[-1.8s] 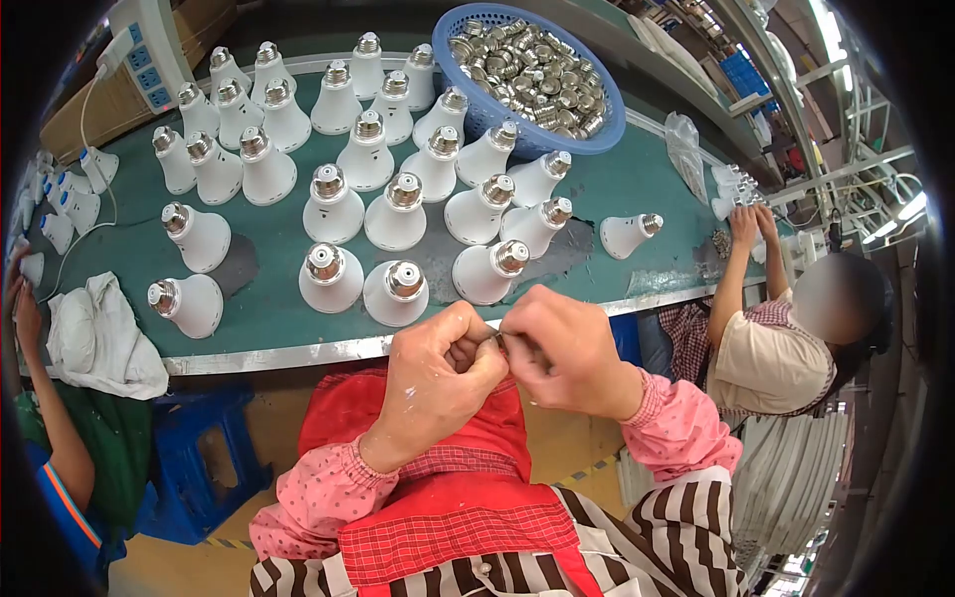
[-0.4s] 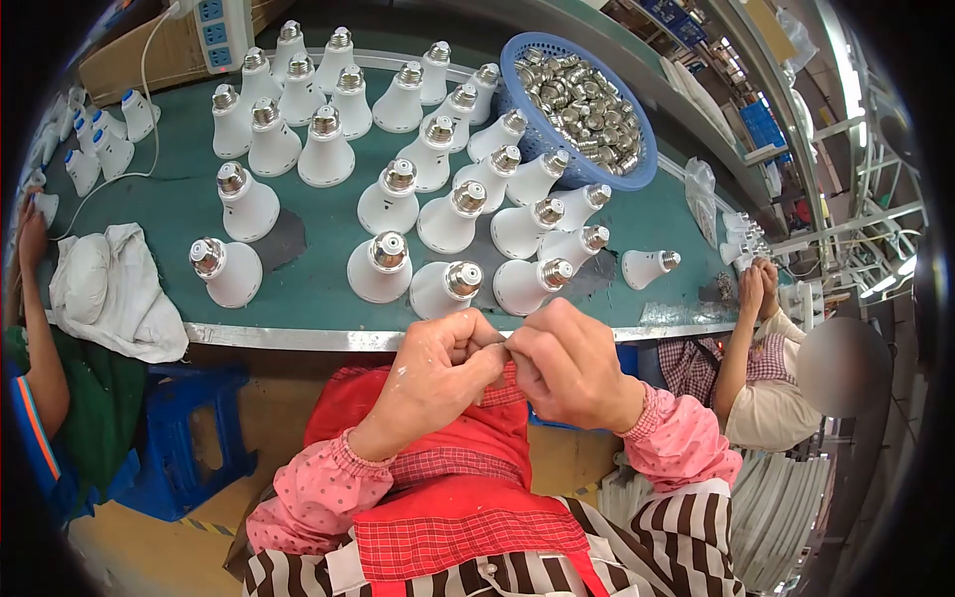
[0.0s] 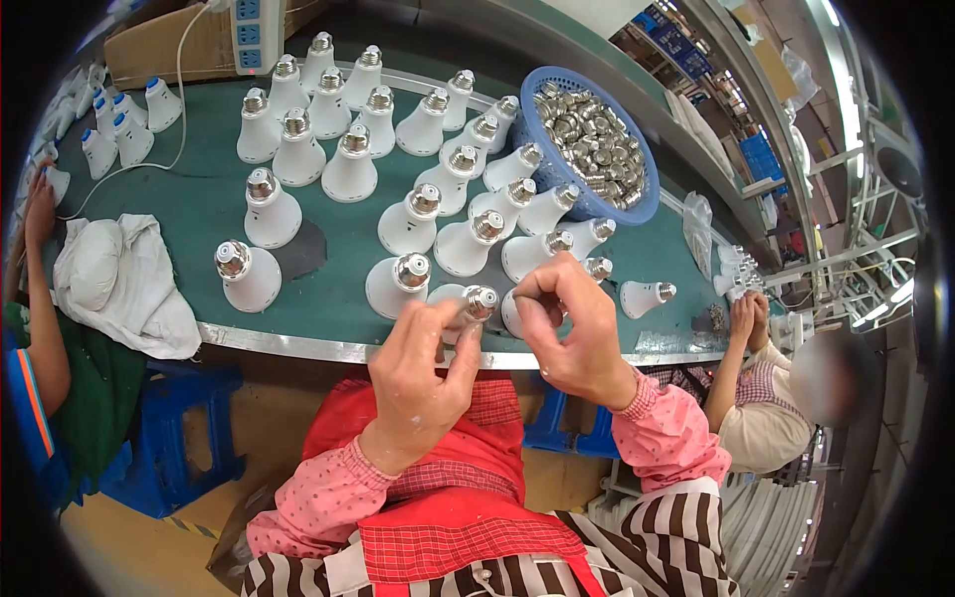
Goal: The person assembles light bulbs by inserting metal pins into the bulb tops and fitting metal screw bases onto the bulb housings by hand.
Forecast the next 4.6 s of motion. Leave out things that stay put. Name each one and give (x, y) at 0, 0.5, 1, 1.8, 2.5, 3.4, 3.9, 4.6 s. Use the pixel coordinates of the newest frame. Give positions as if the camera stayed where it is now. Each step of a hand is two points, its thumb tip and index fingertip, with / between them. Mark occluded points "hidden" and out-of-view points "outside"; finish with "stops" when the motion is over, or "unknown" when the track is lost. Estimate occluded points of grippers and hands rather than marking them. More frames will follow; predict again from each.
small metal pin: (504, 334) (489, 297) (485, 297) (490, 293) hidden hidden hidden hidden
left hand: (468, 329)/(461, 306) (477, 324)/(472, 276) (474, 321)/(470, 278) (477, 327)/(470, 281) (478, 325)/(462, 279) (467, 332)/(466, 294) (463, 332)/(471, 296) (550, 371)/(552, 356)
right hand: (523, 304)/(528, 296) (508, 300)/(503, 288) (502, 309)/(503, 291) (499, 295)/(502, 291) (486, 288)/(501, 281) (588, 308)/(589, 304) (577, 313)/(578, 307) (567, 352)/(560, 350)

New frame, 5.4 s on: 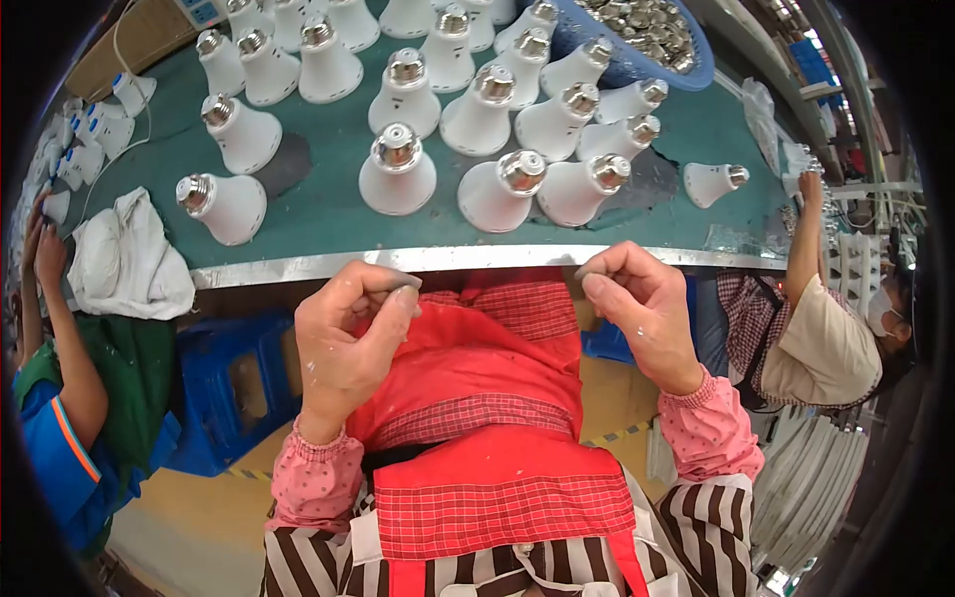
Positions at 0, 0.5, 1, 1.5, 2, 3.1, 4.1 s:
left hand: (406, 291)/(409, 287) (408, 339)/(409, 336) (389, 342)/(390, 341) (394, 342)/(392, 341) (397, 337)/(395, 334) (457, 342)/(448, 323) (471, 338)/(472, 340)
right hand: (588, 283)/(582, 278) (468, 339)/(469, 329) (469, 333)/(469, 320) (472, 337)/(466, 323) (475, 332)/(468, 317) (492, 319)/(492, 318) (507, 330)/(504, 327)

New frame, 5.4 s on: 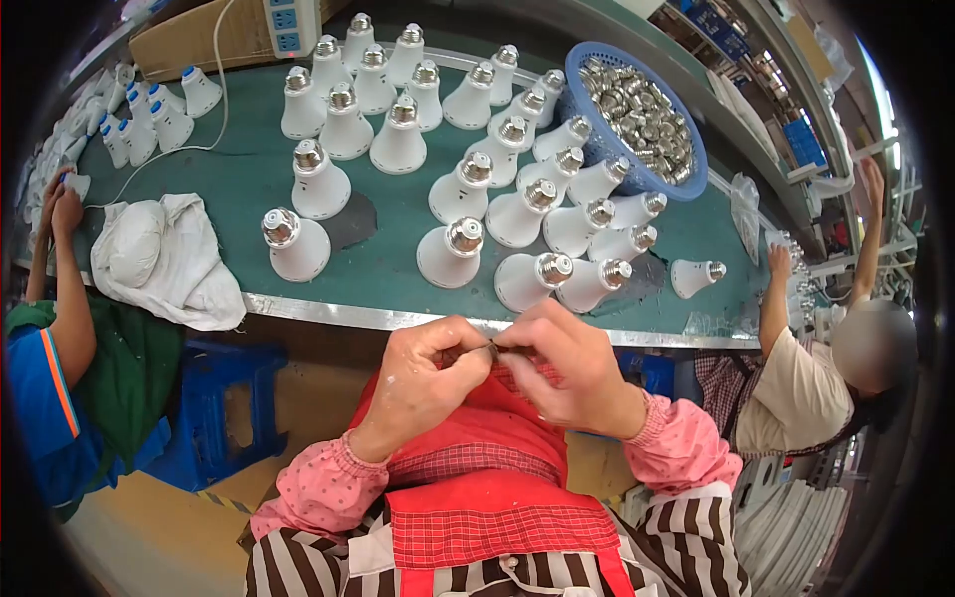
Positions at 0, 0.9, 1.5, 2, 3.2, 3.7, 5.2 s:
small metal pin: (492, 348) (482, 351) (483, 345) hidden (470, 220) (464, 224) (468, 230)
left hand: (481, 356)/(483, 363) (474, 363)/(477, 374) (477, 359)/(479, 372) (434, 295)/(438, 297) (465, 268)/(451, 215) stops
right hand: (512, 357)/(508, 341) (501, 355)/(494, 346) (497, 351)/(495, 341) (515, 274)/(515, 260) (489, 231)/(491, 215) (483, 235)/(483, 214) (471, 226)/(479, 225)

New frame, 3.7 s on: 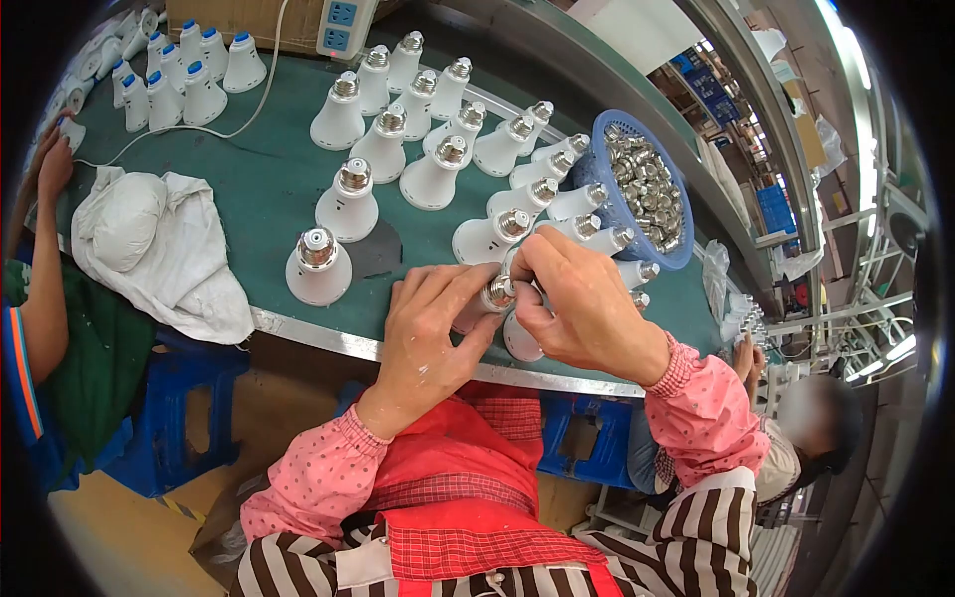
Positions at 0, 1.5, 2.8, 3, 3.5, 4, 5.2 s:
white light bulb with metal base: (483, 300) (485, 304) (496, 313) (495, 312) (518, 311) (536, 310) (536, 310)
left hand: (488, 320)/(493, 266) (492, 319)/(498, 270) (503, 331)/(508, 281) (504, 331)/(510, 280) (500, 331)/(515, 278) (527, 246)/(508, 181) (629, 371)/(655, 348)
right hand: (524, 293)/(529, 275) (514, 282)/(517, 281) (634, 199)/(637, 184) (619, 206)/(623, 192) (623, 207)/(638, 211) (674, 226)/(675, 217) (628, 345)/(635, 337)

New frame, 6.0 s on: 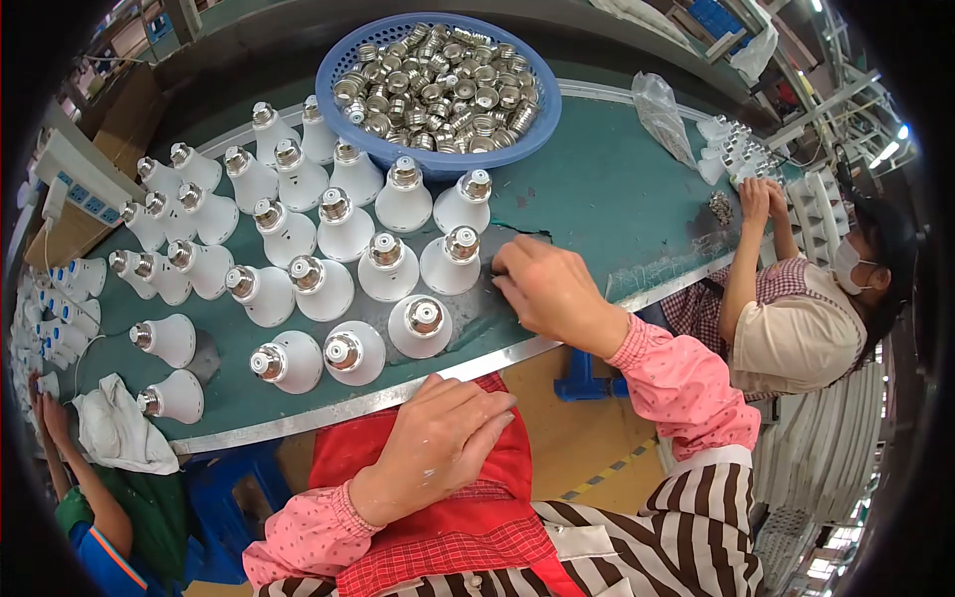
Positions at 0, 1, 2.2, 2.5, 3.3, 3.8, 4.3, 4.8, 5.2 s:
small metal pin: hidden (483, 350) (473, 368) (471, 372) (440, 380) (321, 269) (289, 263) stops
left hand: (499, 419)/(509, 404) (478, 358)/(476, 364) (470, 376)/(468, 386) (466, 384)/(466, 388) (434, 391)/(435, 399) (269, 388)/(252, 377) (234, 344)/(212, 307) (284, 323)/(256, 276) (292, 298)/(271, 270)
right hand: (505, 279)/(512, 270) (496, 350)/(493, 339) (494, 376)/(492, 362) (482, 374)/(477, 364) (462, 381)/(454, 374) (336, 279)/(333, 269) (304, 271)/(291, 259) (310, 262)/(295, 257) (311, 263)/(292, 255)

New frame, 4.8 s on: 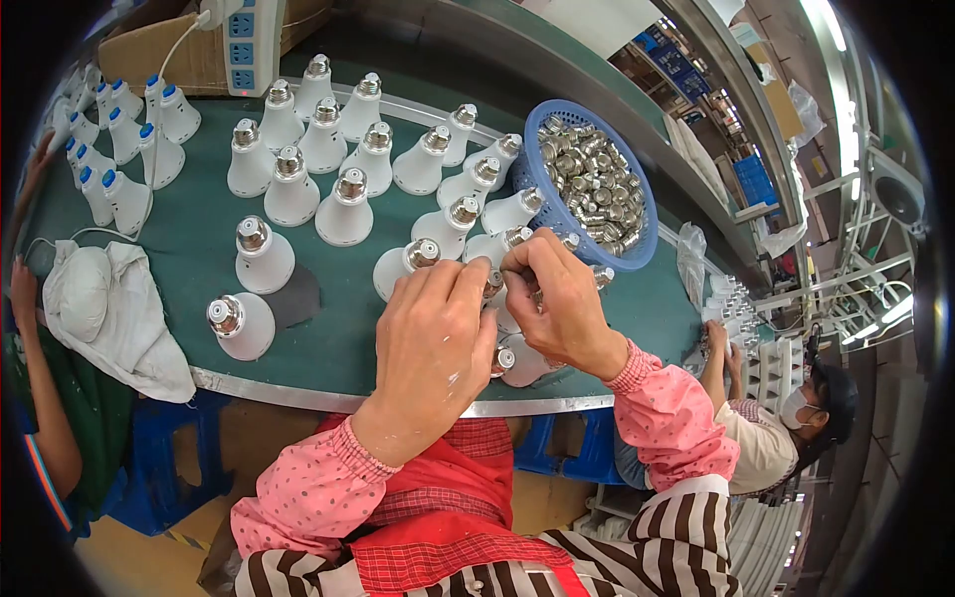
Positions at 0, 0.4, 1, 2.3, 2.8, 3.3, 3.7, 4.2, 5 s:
left hand: (481, 316)/(485, 266) (489, 298)/(483, 266) (483, 295)/(479, 282) (488, 296)/(481, 269) (483, 302)/(474, 274) (471, 303)/(480, 275) (520, 337)/(544, 318) (525, 347)/(541, 331) (549, 340)/(567, 312)
right hand: (511, 277)/(514, 269) (512, 279)/(514, 267) (509, 289)/(512, 272) (497, 266)/(499, 266) (560, 262)/(554, 267) (658, 265)/(655, 264) (606, 301)/(610, 293) (601, 339)/(600, 329) (690, 297)/(689, 292)

